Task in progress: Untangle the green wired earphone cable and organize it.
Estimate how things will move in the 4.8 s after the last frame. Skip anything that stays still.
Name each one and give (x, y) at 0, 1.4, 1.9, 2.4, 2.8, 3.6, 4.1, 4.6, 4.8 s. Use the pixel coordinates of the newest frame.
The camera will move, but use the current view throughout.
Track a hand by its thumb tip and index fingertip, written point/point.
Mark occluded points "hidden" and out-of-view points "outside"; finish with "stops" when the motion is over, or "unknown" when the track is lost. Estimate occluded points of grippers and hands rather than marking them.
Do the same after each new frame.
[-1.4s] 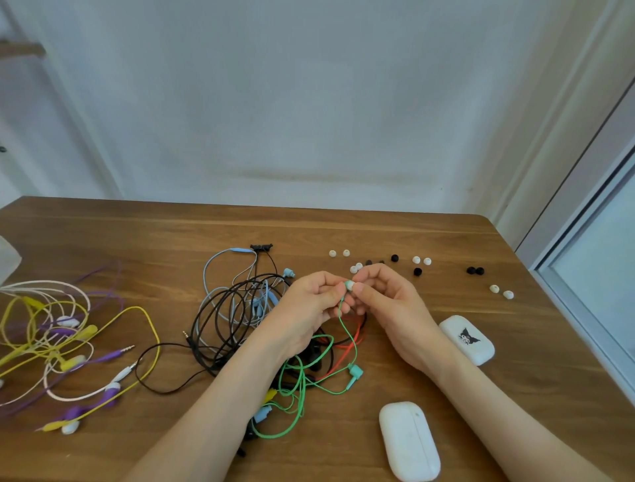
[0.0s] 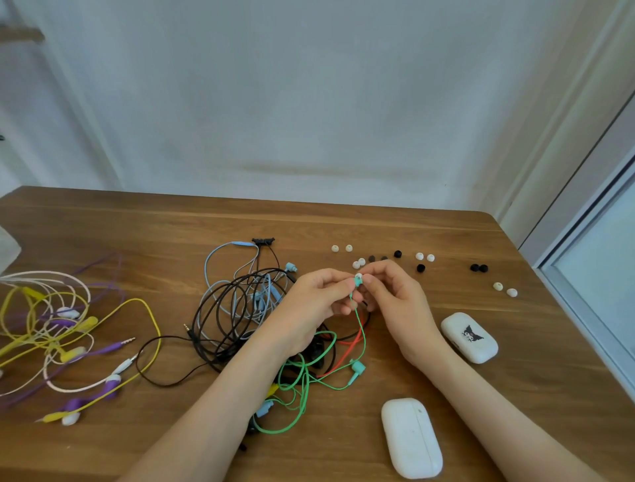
right hand: (364, 275)/(355, 274) (367, 276)/(363, 279) (362, 278)/(355, 281) (361, 279)/(354, 286) (363, 280)/(354, 287) (360, 279)/(357, 284) (362, 281)/(356, 276) (355, 279)/(357, 288) (361, 274)/(357, 279)

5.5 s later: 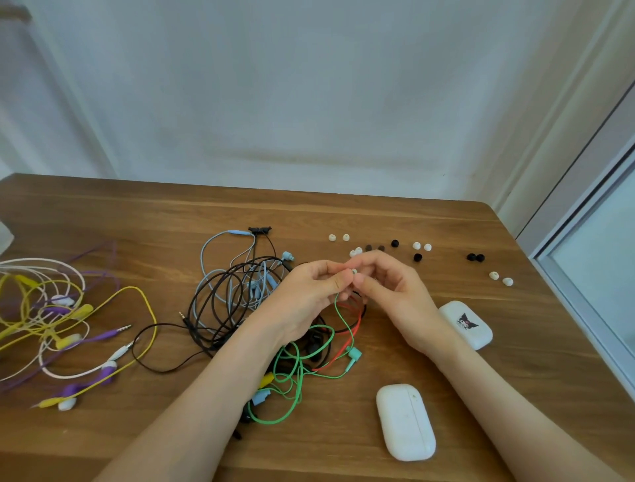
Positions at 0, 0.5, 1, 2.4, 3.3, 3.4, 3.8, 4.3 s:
green wired earphones: (309, 361) (306, 358) (305, 352) (313, 346) (309, 349) stops
white silicone ear tip: (354, 272) (337, 256) hidden hidden hidden hidden hidden hidden
left hand: (352, 275)/(356, 274) (336, 261)/(348, 250) (329, 260)/(340, 270) (359, 269)/(354, 280) (343, 266)/(354, 267) (342, 265)/(355, 264) (342, 267)/(355, 268) (343, 270)/(357, 274)
right hand: (353, 274)/(342, 268) (341, 336)/(353, 310) (354, 322)/(344, 300) (363, 265)/(347, 265) (366, 260)/(361, 256) (362, 262)/(356, 258) (356, 269)/(354, 276) (356, 272)/(354, 281)

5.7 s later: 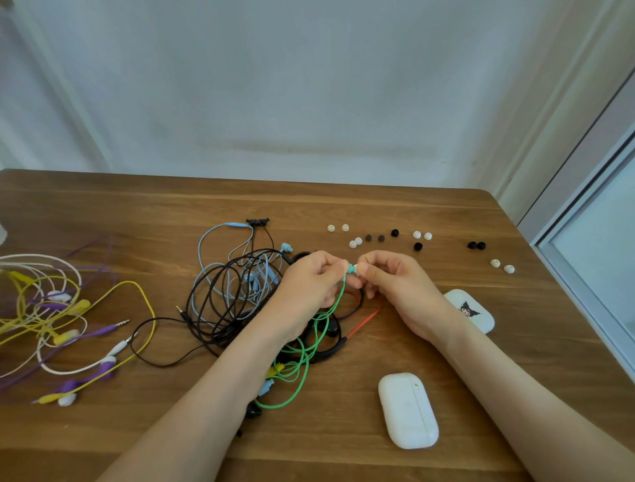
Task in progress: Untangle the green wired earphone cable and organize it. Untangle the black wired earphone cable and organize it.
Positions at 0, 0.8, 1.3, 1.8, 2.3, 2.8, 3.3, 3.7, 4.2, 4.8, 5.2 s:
green wired earphones: (308, 344) (307, 342) (309, 346) (297, 332) (307, 281) (328, 294) (211, 260) outside outside outside outside
black wired earphones: (224, 301) (224, 301) (224, 301) (224, 301) (224, 301) (224, 301) (224, 301) (224, 301) (224, 301) (224, 301) (261, 303)
white silicone ear tip: (355, 268) (352, 260) (355, 253) hidden hidden hidden hidden hidden hidden hidden hidden
left hand: (343, 263)/(349, 273) (338, 259)/(355, 261) (342, 250)/(360, 255) (329, 187)/(324, 213) (178, 165)/(200, 135) (368, 302)/(321, 220) (206, 161)/(226, 209) (26, 110)/(47, 156) (11, 287)/outside (190, 261)/(196, 278) (217, 309)/(213, 325)
right hand: (355, 266)/(352, 276) (358, 258)/(356, 266) (356, 251)/(347, 259) (302, 297)/(299, 289) (385, 208)/(386, 216) (384, 117)/(362, 151) (254, 262)/(265, 180) (155, 201)/(151, 232) (46, 281)/(54, 261) (210, 368)/(222, 344) (307, 274)/(299, 289)

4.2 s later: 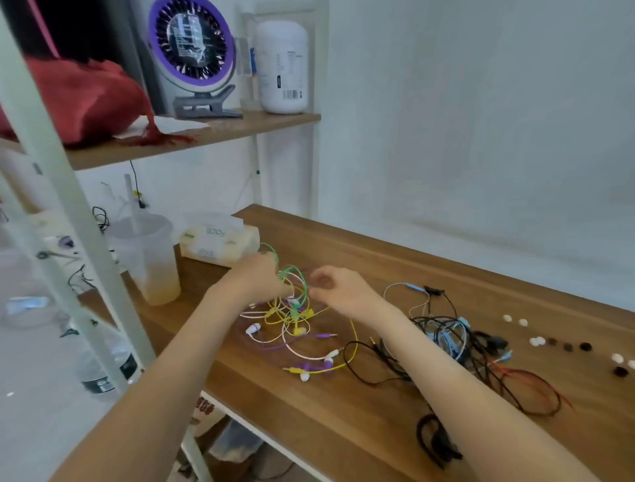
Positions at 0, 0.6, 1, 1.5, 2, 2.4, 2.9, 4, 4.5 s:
green wired earphones: (286, 280) (273, 313) stops
black wired earphones: (437, 348) (437, 348) (460, 364) (565, 329) (593, 289) (540, 262) (525, 278) (526, 291) (555, 296)
light blue wired earphones: (444, 336) (444, 336) (444, 336) (444, 336) (444, 336) (444, 336) (444, 336) (444, 336) (453, 363)
black and red ear-hook earphones: (506, 398) (506, 398) (506, 398) (506, 398) (506, 398) (506, 398) (506, 398) (506, 398) (514, 381)
left hand: (290, 286)/(272, 275) (404, 307)/(398, 322) (413, 354)/(416, 366) (595, 348)/(524, 269) (593, 253)/(602, 295) (550, 199)/(574, 235) (507, 230)/(476, 253) (455, 179)/(474, 203) (615, 324)/(557, 272)
right hand: (308, 289)/(307, 277) (431, 400)/(427, 385) (506, 354)/(493, 365) (587, 260)/(572, 301) outside/(630, 248) (537, 312)/(528, 331) outside/(615, 281) (593, 329)/(615, 331) (608, 230)/(586, 245)

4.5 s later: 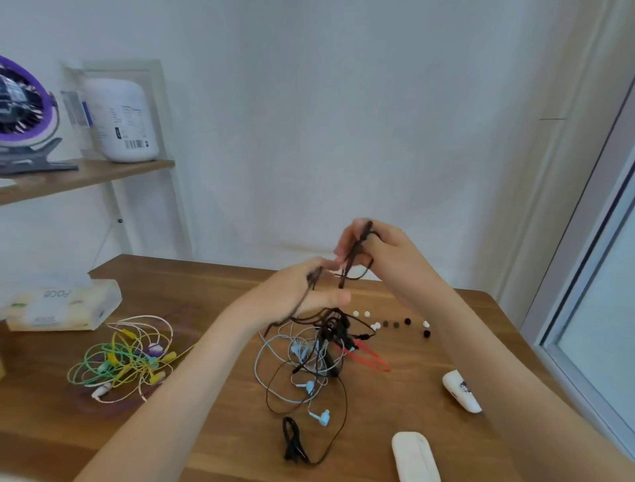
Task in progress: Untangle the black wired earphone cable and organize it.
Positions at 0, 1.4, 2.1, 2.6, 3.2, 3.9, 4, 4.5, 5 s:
black wired earphones: (332, 288) (302, 288) (295, 261) (288, 308) (331, 324) (334, 325) (328, 323) (324, 300) (296, 244)
black and red ear-hook earphones: (339, 363) (334, 362) (328, 367) (331, 368) (337, 363) (320, 365) (317, 368) (331, 363) (331, 363)
left hand: (359, 299)/(344, 270) (314, 289)/(309, 295) (308, 220)/(336, 229) (283, 307)/(280, 285) (324, 332)/(324, 294) (295, 278)/(298, 295) (276, 267)/(282, 281) (352, 305)/(348, 277) (313, 223)/(319, 248)
right hand: (356, 235)/(341, 248) (321, 301)/(325, 294) (296, 327)/(292, 323) (323, 306)/(313, 295) (342, 291)/(331, 291) (354, 283)/(342, 274) (354, 284)/(340, 274) (333, 263)/(317, 246) (297, 298)/(295, 273)

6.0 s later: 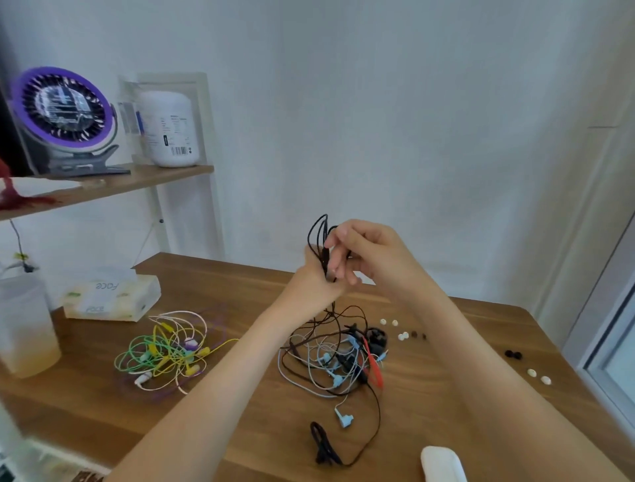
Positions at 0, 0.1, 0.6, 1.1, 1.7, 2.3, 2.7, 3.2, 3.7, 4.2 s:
black wired earphones: (325, 260) (330, 263) (270, 235) (318, 269) (284, 238) (231, 247) (280, 253) (320, 267) (317, 276) (316, 276)
left hand: (359, 275)/(341, 266) (341, 254)/(347, 279) (265, 198)/(297, 224) (339, 299)/(336, 277) (307, 225)/(328, 256) (216, 207)/(231, 238) (273, 236)/(283, 239) (324, 266)/(339, 278) (328, 279)/(345, 293) (324, 270)/(335, 294)
right hand: (337, 227)/(325, 245) (342, 224)/(330, 237) (327, 315)/(324, 329) (337, 219)/(328, 237) (296, 333)/(295, 300) (334, 261)/(327, 269) (336, 260)/(321, 265) (345, 247)/(330, 252) (355, 246)/(339, 248) (356, 259)/(339, 259)

